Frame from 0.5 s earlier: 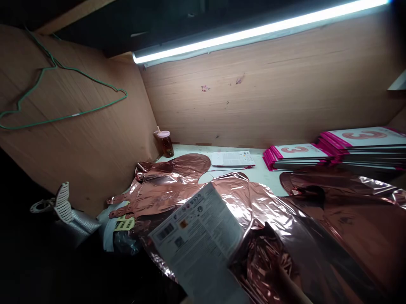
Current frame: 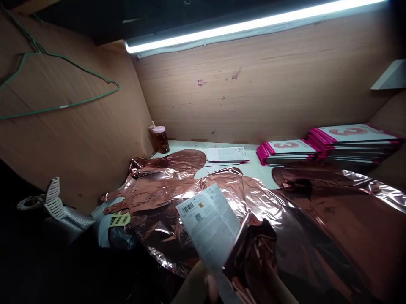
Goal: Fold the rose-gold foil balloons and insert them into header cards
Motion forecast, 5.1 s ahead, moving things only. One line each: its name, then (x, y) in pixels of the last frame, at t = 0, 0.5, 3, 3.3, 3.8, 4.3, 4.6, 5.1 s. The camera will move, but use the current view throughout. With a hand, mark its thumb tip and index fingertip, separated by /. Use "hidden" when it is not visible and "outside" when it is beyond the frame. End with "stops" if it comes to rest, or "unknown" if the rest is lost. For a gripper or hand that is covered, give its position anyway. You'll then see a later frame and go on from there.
rose-gold foil balloon: hidden (249, 273) (252, 258) hidden hidden hidden hidden hidden

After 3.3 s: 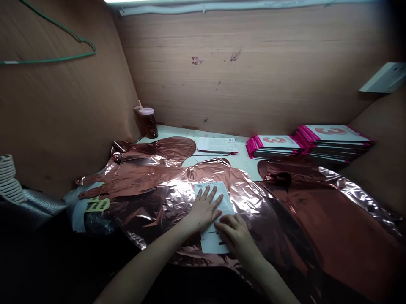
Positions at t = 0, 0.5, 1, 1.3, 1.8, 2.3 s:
white and pink header card sleeve: (214, 216) (215, 216) (214, 217) (214, 216) (214, 216) (214, 207)
left hand: (222, 210)/(224, 195) (220, 212)/(223, 196) (220, 211)/(222, 196) (220, 211)/(222, 196) (221, 261)/(220, 240) (206, 230)/(208, 229)
right hand: (220, 228)/(214, 225) (210, 225)/(212, 230) (210, 228)/(212, 231) (217, 238)/(217, 243) (231, 257)/(221, 242) (224, 233)/(222, 233)

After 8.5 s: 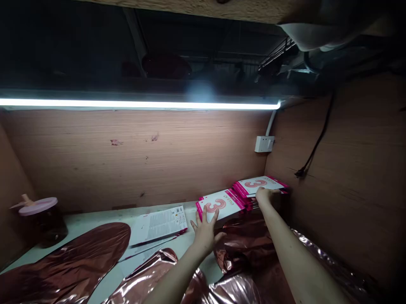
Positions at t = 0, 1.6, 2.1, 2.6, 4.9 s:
rose-gold foil balloon: (206, 291) (206, 291) (206, 291) outside outside
left hand: (221, 235)/(216, 211) (218, 219)/(221, 198) unknown
right hand: (253, 185)/(258, 184) (250, 181)/(250, 175) unknown

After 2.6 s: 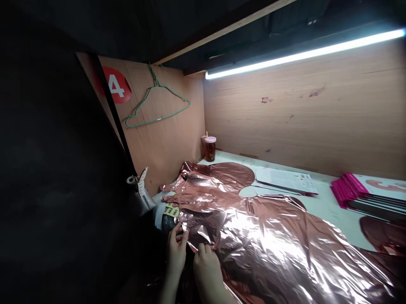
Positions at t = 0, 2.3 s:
rose-gold foil balloon: (270, 253) outside
left hand: (186, 229)/(181, 224) (311, 220)/(315, 215)

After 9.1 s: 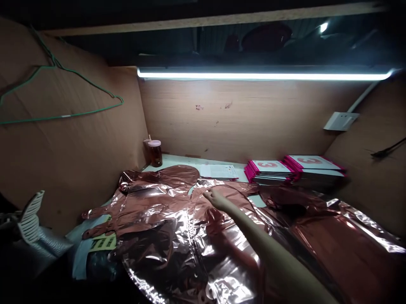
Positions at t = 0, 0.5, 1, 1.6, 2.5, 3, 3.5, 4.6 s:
rose-gold foil balloon: (219, 245) (230, 249) (226, 221) (227, 224) (235, 248) (216, 259) (210, 247) (210, 234)
right hand: (206, 199)/(206, 196) (272, 269)/(251, 255) (251, 225)/(258, 231) (250, 225)/(251, 229) (280, 260)/(281, 262) (255, 264)/(244, 263) (242, 239)/(247, 245) (221, 231)/(217, 232)

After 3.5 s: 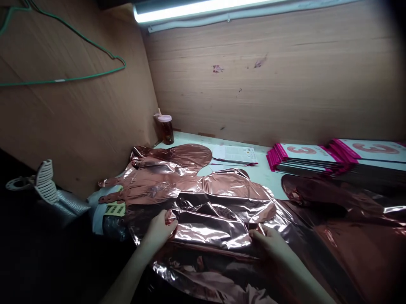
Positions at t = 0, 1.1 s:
rose-gold foil balloon: (213, 230) (214, 217)
left hand: (177, 218)/(173, 212) (210, 240)/(212, 224)
right hand: (249, 229)/(255, 235) (226, 217)/(222, 217)

